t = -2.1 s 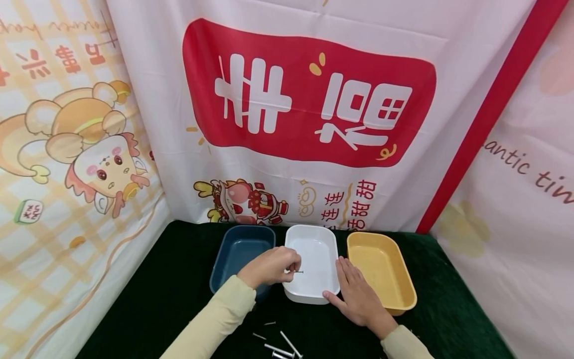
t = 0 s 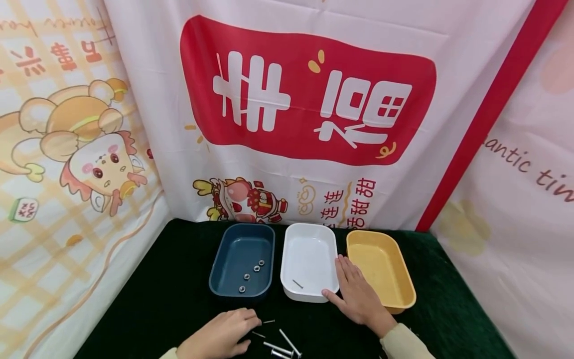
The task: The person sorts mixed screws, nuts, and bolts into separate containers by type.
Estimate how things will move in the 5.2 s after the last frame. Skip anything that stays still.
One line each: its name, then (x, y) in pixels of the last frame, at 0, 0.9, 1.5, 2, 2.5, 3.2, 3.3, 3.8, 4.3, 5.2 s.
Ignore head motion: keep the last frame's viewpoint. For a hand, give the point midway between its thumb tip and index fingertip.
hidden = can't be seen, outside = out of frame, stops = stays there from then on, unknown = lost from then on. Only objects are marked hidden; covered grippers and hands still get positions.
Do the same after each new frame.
small thin screw: (258, 334) (259, 338) (259, 336) (267, 325) (282, 302) (299, 266) (299, 264) (316, 260) stops
left hand: (252, 336) (253, 341) (252, 338) (261, 325) (274, 299) (291, 266) (293, 263) (293, 259) (285, 268) (265, 309)

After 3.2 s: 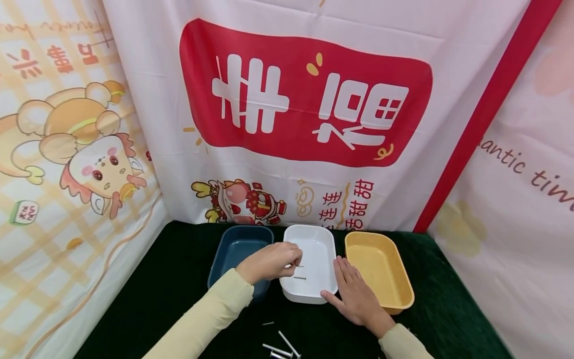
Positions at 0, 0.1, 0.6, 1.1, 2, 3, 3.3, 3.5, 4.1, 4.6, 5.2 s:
small thin screw: (299, 266) (299, 264) (315, 259) stops
small thin screw: (268, 323) (268, 323) (268, 323) (268, 323) (268, 323) (268, 323) (268, 323) (268, 324) (270, 326) (271, 331) (281, 313)
left hand: (290, 267) (292, 264) (292, 260) (284, 269) (264, 310) (260, 330) (262, 328) (263, 328) (264, 329) (265, 332) (277, 312)

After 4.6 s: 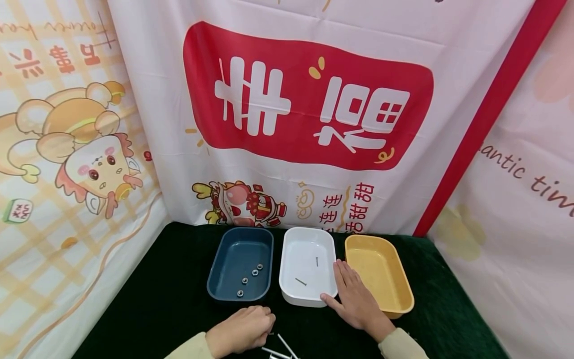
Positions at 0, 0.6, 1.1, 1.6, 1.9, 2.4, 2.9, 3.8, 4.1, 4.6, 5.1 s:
small thin screw: (271, 333) (282, 316) (294, 284) (301, 265) (303, 261) (296, 271) stops
left hand: (264, 335) (277, 315) (287, 284) (293, 264) (298, 257) (290, 259) (287, 271) (270, 321) (262, 335) (259, 344) (266, 348)

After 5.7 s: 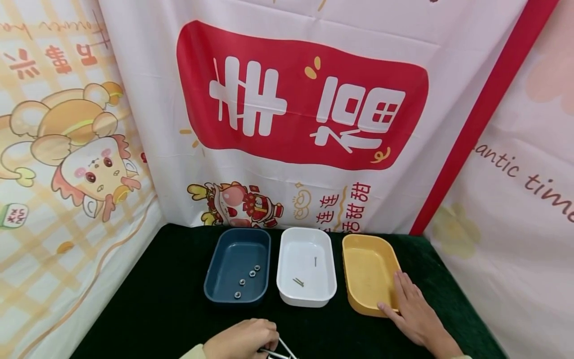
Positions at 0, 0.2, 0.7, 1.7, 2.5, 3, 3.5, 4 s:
long silver bolt: (274, 354) (275, 355) (279, 352) (318, 319) (351, 278) (368, 278) (370, 276) (354, 259)
left hand: (268, 354) (267, 354) (268, 350) (304, 315) (334, 277) (349, 276) (351, 274) (356, 264)

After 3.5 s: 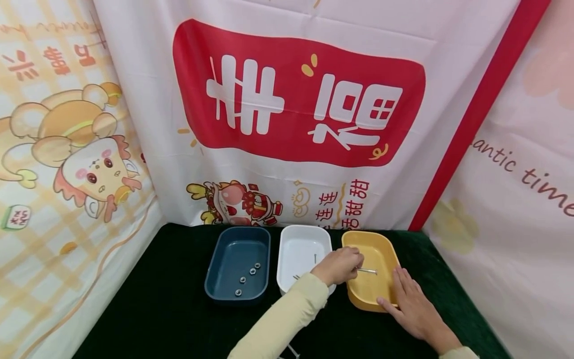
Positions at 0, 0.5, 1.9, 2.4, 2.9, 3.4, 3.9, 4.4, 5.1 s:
long silver bolt: (365, 270) (346, 252) stops
left hand: (351, 270) (355, 260) (293, 297) (279, 331) (275, 352) (276, 358) outside outside (280, 351)

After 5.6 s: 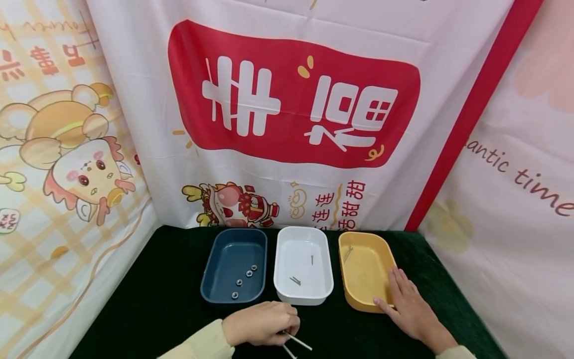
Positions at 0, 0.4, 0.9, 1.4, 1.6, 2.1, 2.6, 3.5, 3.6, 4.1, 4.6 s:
long silver bolt: (299, 341) (311, 314) (333, 286) (354, 272) (357, 271) (355, 285) stops
left hand: (288, 336) (300, 310) (321, 283) (343, 269) (347, 268) (356, 270) (345, 261) (305, 295) (300, 300) (284, 328) (278, 341)

